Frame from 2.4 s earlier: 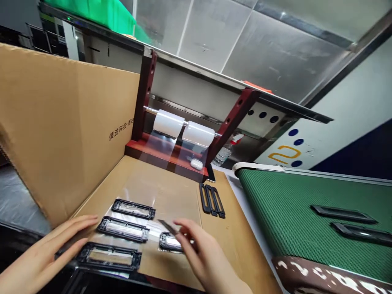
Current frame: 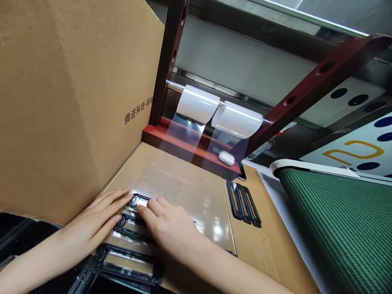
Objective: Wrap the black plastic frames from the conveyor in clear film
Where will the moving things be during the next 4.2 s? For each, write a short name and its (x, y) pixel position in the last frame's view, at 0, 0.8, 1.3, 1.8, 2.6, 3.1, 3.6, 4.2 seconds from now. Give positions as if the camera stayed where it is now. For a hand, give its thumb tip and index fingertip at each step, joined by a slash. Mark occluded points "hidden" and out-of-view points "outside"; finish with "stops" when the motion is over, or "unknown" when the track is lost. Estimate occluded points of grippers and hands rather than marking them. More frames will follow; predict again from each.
silver utility knife: hidden hidden (261, 261) (279, 281) stops
black plastic frame: (129, 265) (129, 265) (129, 265) (126, 267) outside outside outside outside
right hand: (144, 217)/(142, 212) (175, 232)/(169, 226) (267, 258)/(253, 248) (157, 288)/(154, 268) unknown

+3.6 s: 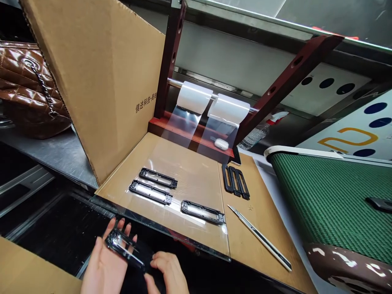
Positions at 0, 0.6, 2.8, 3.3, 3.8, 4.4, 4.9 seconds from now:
black plastic frame: (151, 193) (151, 193) (151, 193) (152, 193) (144, 218) (137, 244) (134, 256)
left hand: (100, 234)/(112, 218) (101, 237)/(110, 221) (112, 236)/(109, 227) (117, 228)/(116, 220) (131, 234)/(137, 226) (107, 236)/(114, 225) (105, 239)/(113, 232)
right hand: (150, 270)/(148, 266) (143, 268)/(143, 246) unknown

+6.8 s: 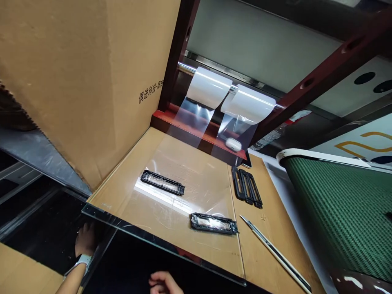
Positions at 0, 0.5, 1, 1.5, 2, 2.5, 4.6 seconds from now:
black plastic frame: (213, 224) (214, 225) (219, 236) (222, 245) (227, 244) (220, 241) hidden

